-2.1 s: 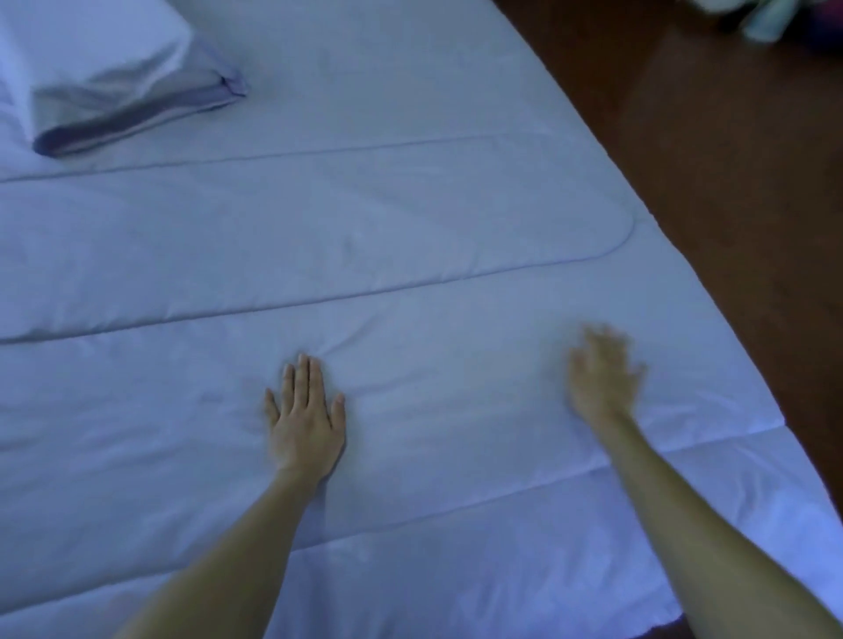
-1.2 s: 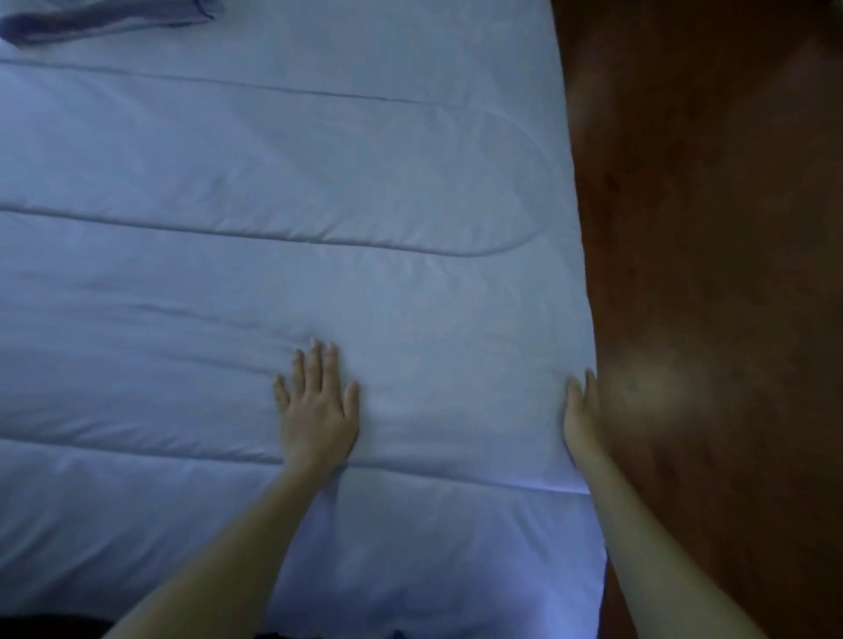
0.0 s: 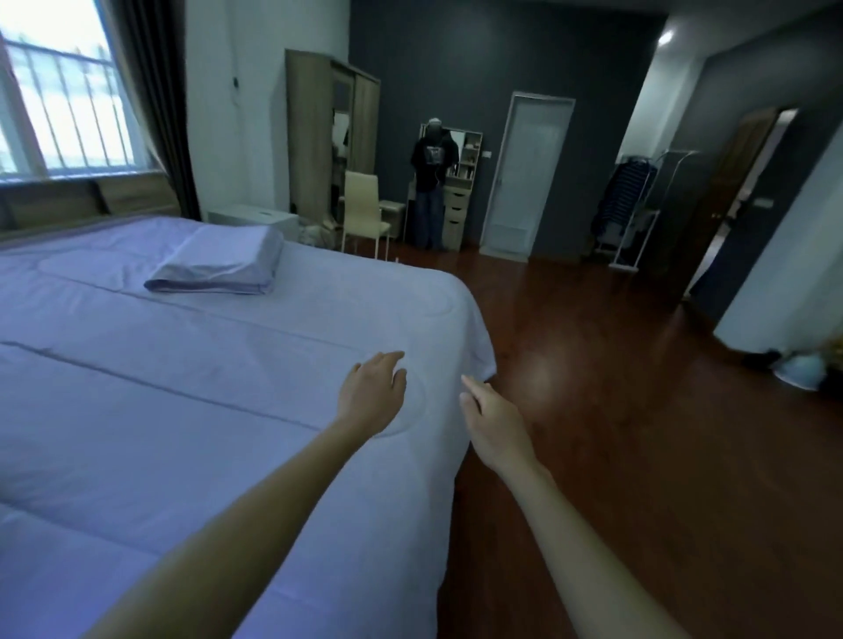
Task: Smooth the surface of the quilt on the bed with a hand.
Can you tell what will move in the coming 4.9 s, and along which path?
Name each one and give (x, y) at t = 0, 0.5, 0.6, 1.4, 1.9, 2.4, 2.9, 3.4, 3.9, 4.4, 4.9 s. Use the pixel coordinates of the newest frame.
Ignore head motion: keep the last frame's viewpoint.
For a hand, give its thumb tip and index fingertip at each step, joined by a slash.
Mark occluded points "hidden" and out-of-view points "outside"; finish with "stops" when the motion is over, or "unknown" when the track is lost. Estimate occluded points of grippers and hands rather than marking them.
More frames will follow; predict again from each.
left hand: (407, 365)/(405, 346) (470, 336)/(480, 332) (473, 326)/(484, 325) (404, 246)/(415, 249) (332, 297)/(338, 295) (335, 403)/(313, 410) (362, 384)/(347, 392) (347, 432)/(321, 437) (383, 353)/(365, 359) (393, 330)/(375, 333) (376, 344)/(360, 344)
right hand: (473, 390)/(471, 372) (547, 360)/(531, 352) (547, 342)/(531, 339) (444, 248)/(433, 258) (349, 281)/(346, 290) (332, 382)/(318, 384) (381, 359)/(371, 358) (386, 370)/(380, 368) (420, 344)/(410, 343) (419, 303)/(413, 307) (413, 308)/(404, 308)

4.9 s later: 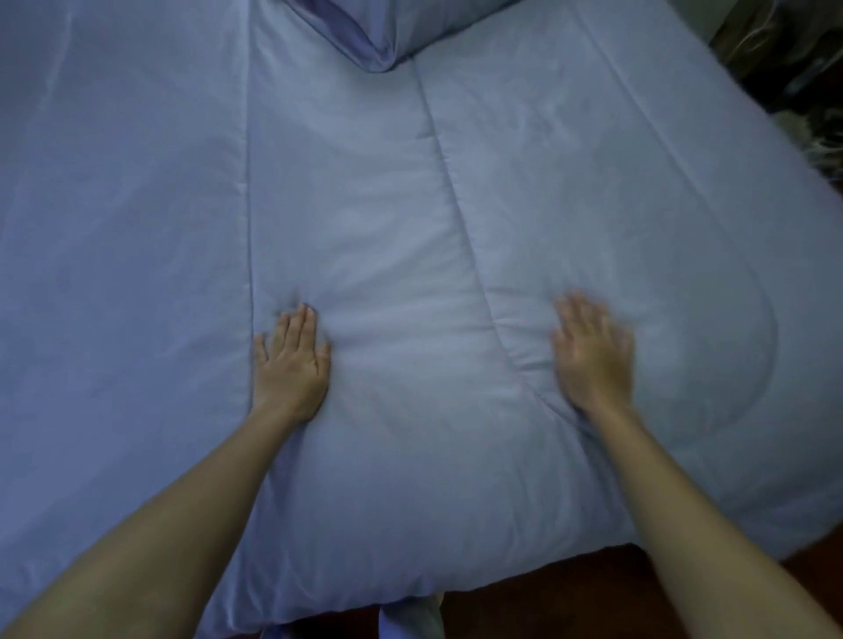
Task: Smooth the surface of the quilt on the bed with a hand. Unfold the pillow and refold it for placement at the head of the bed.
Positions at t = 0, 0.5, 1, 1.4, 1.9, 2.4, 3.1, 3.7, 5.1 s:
left hand: (321, 342)/(306, 311) (350, 310)/(355, 297) (571, 161)/(658, 211) unknown
right hand: (560, 333)/(566, 308) (647, 349)/(636, 335) outside unknown

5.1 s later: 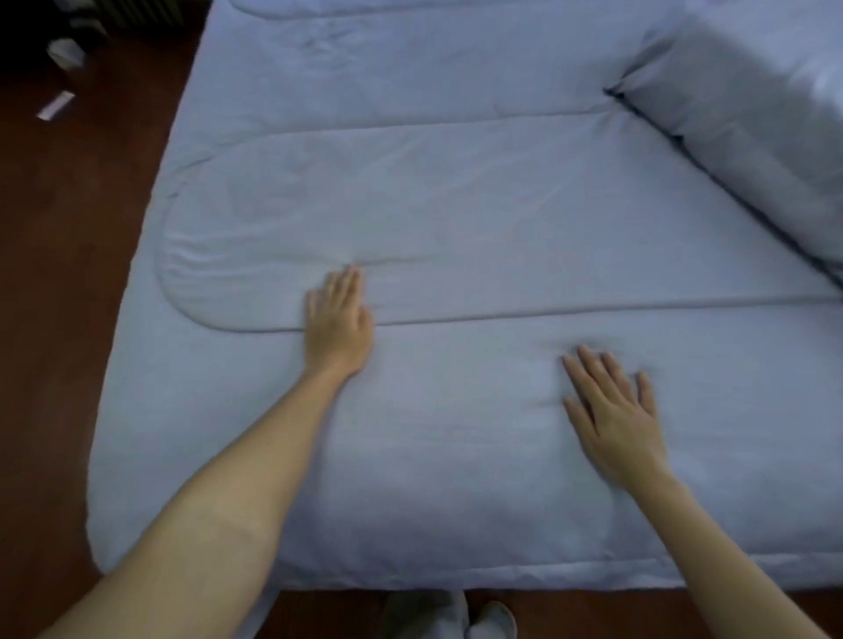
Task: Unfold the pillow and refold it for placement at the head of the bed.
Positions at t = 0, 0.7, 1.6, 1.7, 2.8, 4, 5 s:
lavender pillow: (771, 112) (771, 112) outside outside (754, 356) (691, 347) (655, 355)
left hand: (348, 310)/(336, 278) (516, 334)/(494, 311) outside outside (831, 458)/(786, 452) outside (732, 137)/(678, 120)
right hand: (574, 396)/(575, 358) (661, 387)/(652, 350) outside outside outside outside outside

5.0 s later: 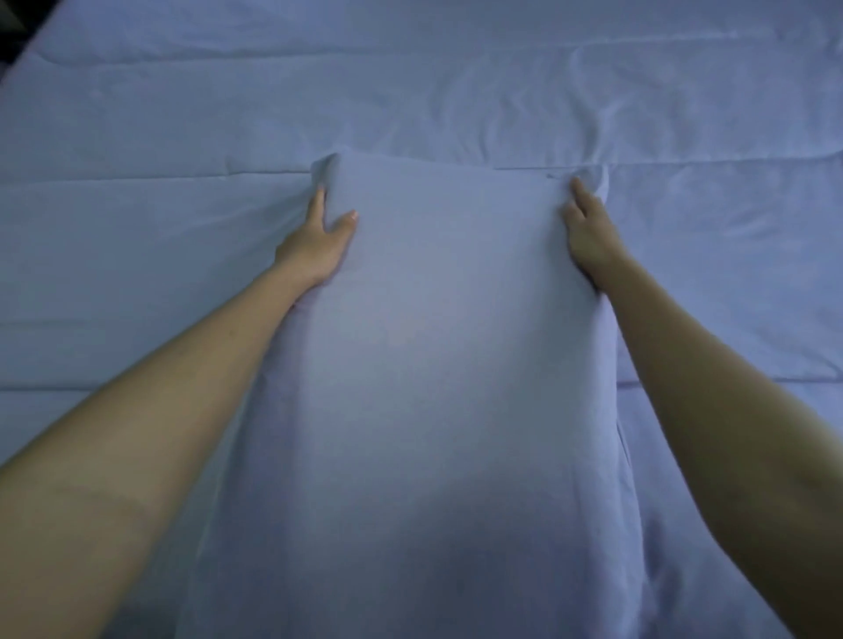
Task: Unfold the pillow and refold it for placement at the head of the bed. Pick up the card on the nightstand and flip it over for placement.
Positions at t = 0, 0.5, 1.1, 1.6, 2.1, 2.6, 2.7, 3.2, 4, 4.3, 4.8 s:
lavender pillow: (445, 408) (429, 455) (419, 472) (736, 505) outside outside outside outside outside outside outside
left hand: (350, 217)/(323, 195) (289, 377)/(297, 381) (287, 418)/(324, 442) (588, 434)/(604, 435) outside outside outside outside outside outside unknown
right hand: (562, 214)/(572, 191) (609, 433)/(593, 413) (556, 518)/(575, 456) outside unknown

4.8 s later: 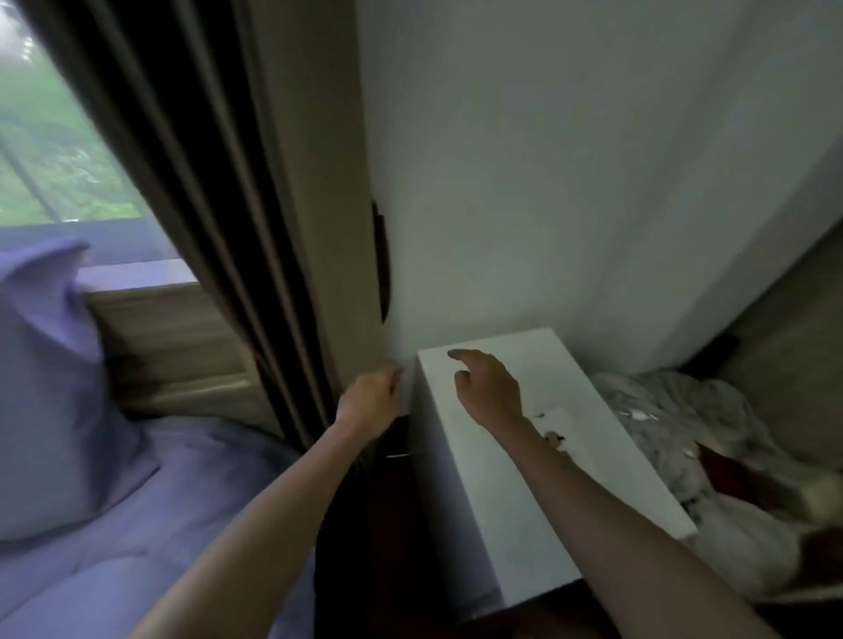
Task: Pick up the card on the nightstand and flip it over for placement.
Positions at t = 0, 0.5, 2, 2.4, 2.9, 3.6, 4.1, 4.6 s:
white cartoon card with stand: (553, 439) (553, 439) (576, 223) (598, 155) (599, 158) (605, 213) (583, 303) (541, 372)
left hand: (404, 382)/(407, 382) (535, 461)/(531, 446) (540, 217)/(528, 212) (556, 154)/(542, 147) (551, 158)/(536, 154) (591, 250)/(585, 236) (545, 289)/(530, 269) (503, 370)/(499, 356)
right hand: (472, 374)/(458, 353) (583, 445)/(575, 429) (602, 241)/(607, 213) (610, 206)/(619, 159) (593, 225)/(597, 169) (607, 191)/(592, 212) (615, 266)/(599, 266) (557, 347)/(549, 339)

